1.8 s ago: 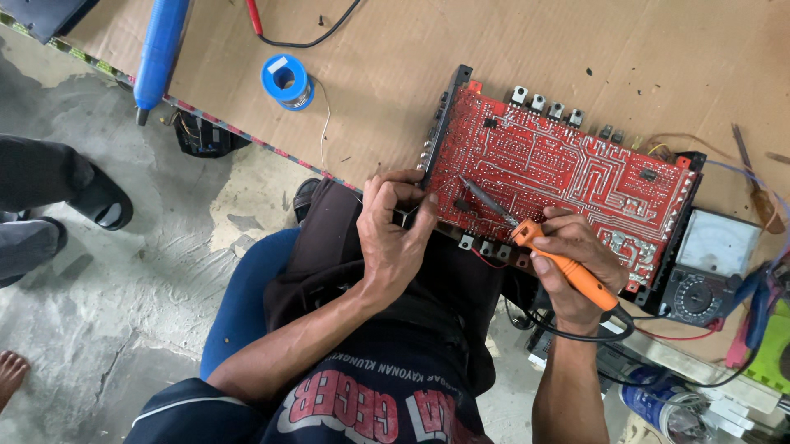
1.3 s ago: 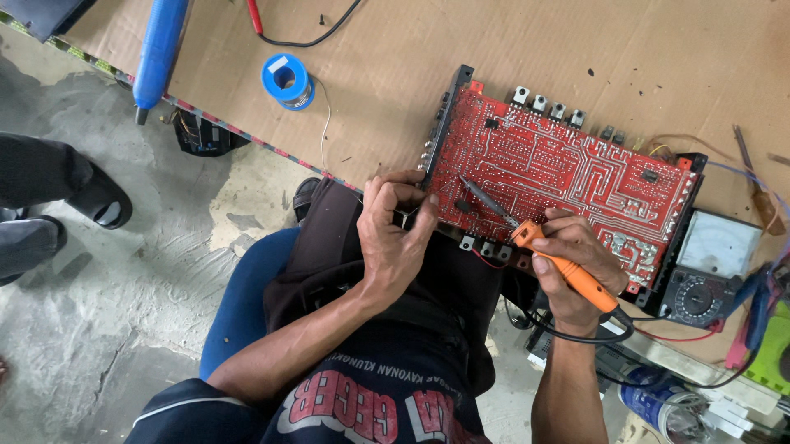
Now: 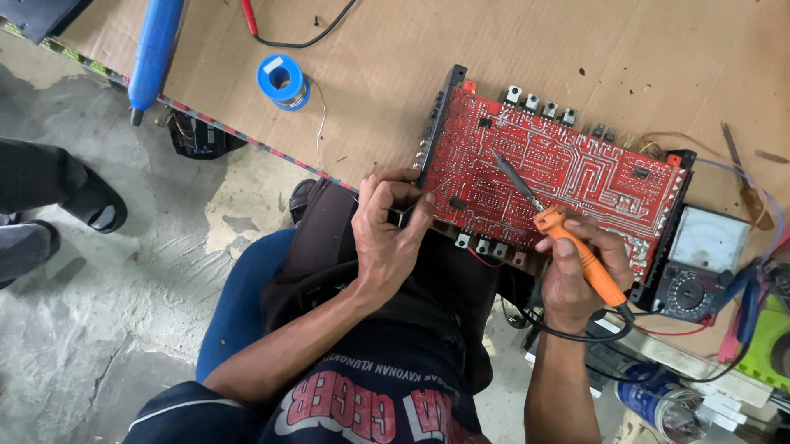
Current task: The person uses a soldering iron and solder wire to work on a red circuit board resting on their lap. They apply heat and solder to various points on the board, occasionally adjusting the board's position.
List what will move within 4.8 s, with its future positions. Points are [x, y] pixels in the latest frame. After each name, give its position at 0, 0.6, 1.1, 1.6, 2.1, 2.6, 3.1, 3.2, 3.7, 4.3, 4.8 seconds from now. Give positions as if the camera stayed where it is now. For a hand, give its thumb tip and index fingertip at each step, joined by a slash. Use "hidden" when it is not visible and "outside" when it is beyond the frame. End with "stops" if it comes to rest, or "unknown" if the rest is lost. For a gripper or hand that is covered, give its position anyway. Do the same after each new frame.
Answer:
orange soldering iron: [563, 236] [551, 241] [546, 240] [552, 242] [548, 238] [550, 236] [550, 236] [550, 236] [548, 236] [547, 238] [535, 246]
left hand: [432, 197]/[422, 199] [432, 191]/[420, 192] [440, 185]/[428, 187] [442, 180]/[429, 178] stops
right hand: [561, 241]/[574, 230] [550, 250]/[562, 236] [542, 250]/[555, 237] [556, 247]/[560, 238] [551, 241]/[554, 233] [547, 238]/[556, 228] [546, 238]/[555, 227] [545, 238]/[554, 227] [545, 239]/[552, 227] [543, 254]/[558, 235] [529, 252]/[541, 246]

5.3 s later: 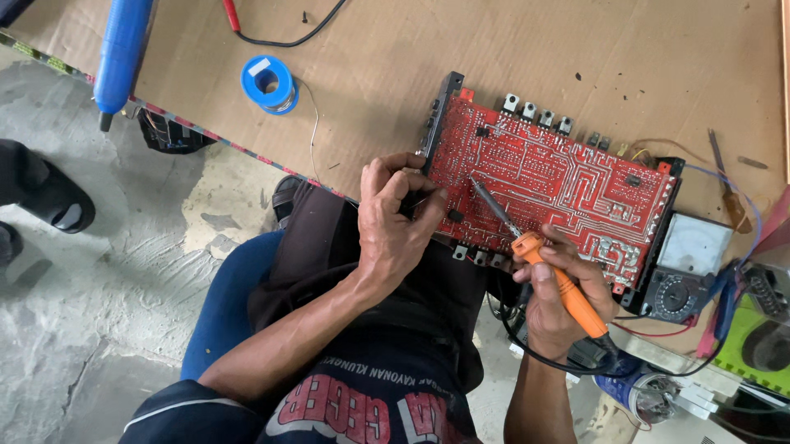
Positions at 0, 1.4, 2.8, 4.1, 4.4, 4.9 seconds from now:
orange soldering iron: [541, 259] [556, 258] [542, 258] [506, 269] [508, 267] [490, 277]
red circuit board: [547, 190] [547, 190] [547, 190] [552, 213] stops
strand of solder wire: [321, 183] [322, 181] [329, 174] [327, 197] [328, 209] [339, 208]
left hand: [445, 194]/[432, 192] [438, 197]/[428, 195] [437, 212]/[427, 209] [433, 263]/[412, 239] [422, 274]/[412, 244] [445, 287]/[442, 281]
right hand: [538, 263]/[547, 254] [550, 273]/[565, 256] [516, 272]/[539, 257] [461, 279]/[492, 261] [463, 284]/[492, 269] [459, 292]/[478, 280]

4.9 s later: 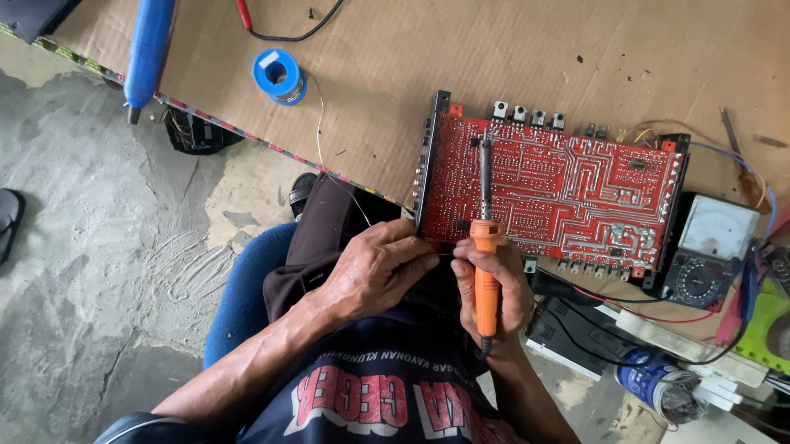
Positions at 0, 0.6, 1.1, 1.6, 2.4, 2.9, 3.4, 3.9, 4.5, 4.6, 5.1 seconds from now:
orange soldering iron: [485, 247] [496, 229] [515, 255] [512, 256] [513, 273] [505, 268] stops
strand of solder wire: [341, 183] [344, 176] [322, 171] [321, 177] [329, 168] stops
left hand: [442, 256]/[440, 251] [443, 243]/[441, 233] [415, 197]/[405, 201] [422, 218]/[414, 217] [419, 213]/[406, 220] [419, 203]/[407, 210] stops
right hand: [456, 262]/[473, 250] [473, 244]/[492, 238] [504, 270]/[525, 249] [504, 274]/[529, 257] [513, 284]/[526, 272] [509, 278]/[517, 266] stops

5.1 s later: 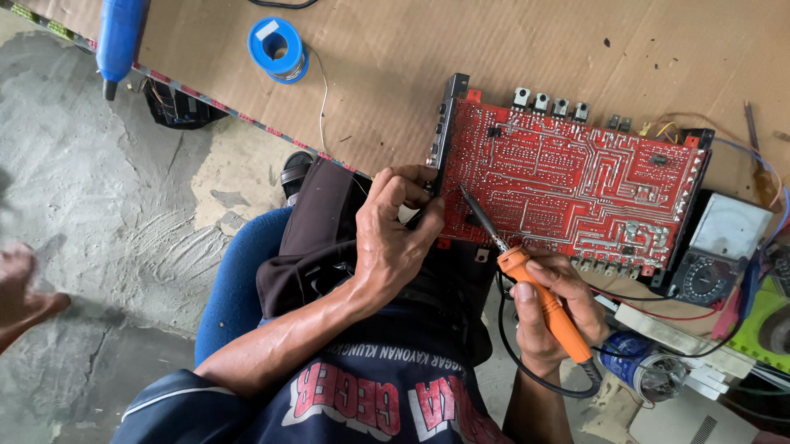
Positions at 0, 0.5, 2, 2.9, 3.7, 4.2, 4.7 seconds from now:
orange soldering iron: [523, 273] [529, 276] [750, 238] [705, 276] [716, 188] [713, 217] [636, 287]
red circuit board: [565, 183] [565, 183] [572, 192] [575, 151] [536, 129] [533, 139] [548, 140]
strand of solder wire: [332, 159] [334, 160] [332, 165] [319, 145] [342, 163] [370, 182] [354, 149]
left hand: [438, 202]/[424, 209] [438, 203]/[424, 211] [433, 250]/[416, 213] [410, 147]/[414, 127] [450, 199]/[448, 188] [505, 236]/[482, 215] [462, 190]/[455, 164]
right hand: [527, 284]/[534, 270] [537, 292]/[549, 279] [676, 231]/[728, 228] [629, 262]/[691, 270] [656, 198]/[693, 187] [642, 219]/[692, 215] [569, 279]/[618, 283]

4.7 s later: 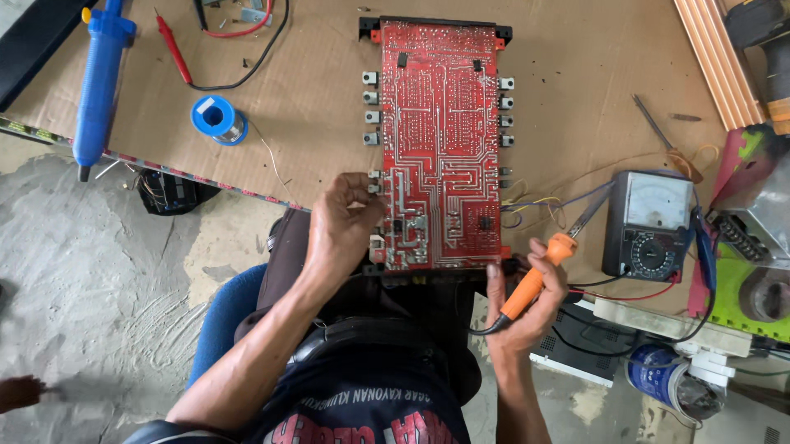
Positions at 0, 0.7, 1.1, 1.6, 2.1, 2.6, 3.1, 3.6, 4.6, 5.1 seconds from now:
orange soldering iron: [552, 258] [499, 279] [499, 276] [506, 308] [430, 307] [454, 284] [466, 267] stops
red circuit board: [439, 146] [425, 162] [417, 172] stops
strand of solder wire: [281, 181] [279, 171] [281, 189] [277, 219] [280, 216] [281, 218] [274, 220] [276, 219] stops
left hand: [383, 202]/[374, 182] [347, 191]/[341, 172] [352, 214]/[350, 208] [331, 271]/[339, 268] [384, 303]/[387, 297] [387, 305]/[386, 299] [373, 290]/[373, 285] [375, 294]/[376, 291] [404, 281]/[408, 263] [408, 288]/[409, 269]
right hand: [495, 264]/[535, 257] [444, 292]/[481, 281] [449, 293]/[485, 278] [445, 324]/[481, 315] [410, 328]/[417, 309] [433, 306]/[440, 302] [431, 280]/[440, 279] [436, 299]/[444, 295] [434, 287]/[447, 280] [436, 283]/[449, 280]

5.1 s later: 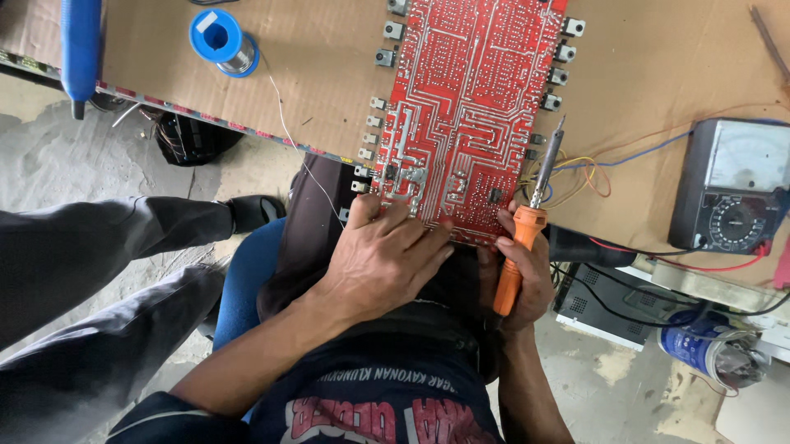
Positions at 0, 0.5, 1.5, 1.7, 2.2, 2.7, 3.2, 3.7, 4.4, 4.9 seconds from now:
orange soldering iron: [527, 229] [505, 263] [543, 307] [542, 304] [539, 301] [538, 301] [538, 300] [559, 295] [586, 316] [577, 313]
left hand: [452, 249]/[452, 226] [460, 277]/[462, 267] [435, 221]/[429, 232] [436, 222]/[429, 230] [436, 221]/[428, 229] [434, 220]/[428, 228] [435, 220]/[428, 229] [446, 243]/[438, 247] [435, 232]/[429, 236] [449, 230]/[442, 240]
right hand: [483, 244]/[500, 240] [467, 281]/[476, 286] [552, 322]/[554, 308] [552, 322]/[555, 307] [548, 313]/[550, 299] [546, 314]/[549, 299] [546, 314]/[548, 301] [551, 318]/[564, 298] [612, 332]/[599, 322] [598, 327]/[589, 315]

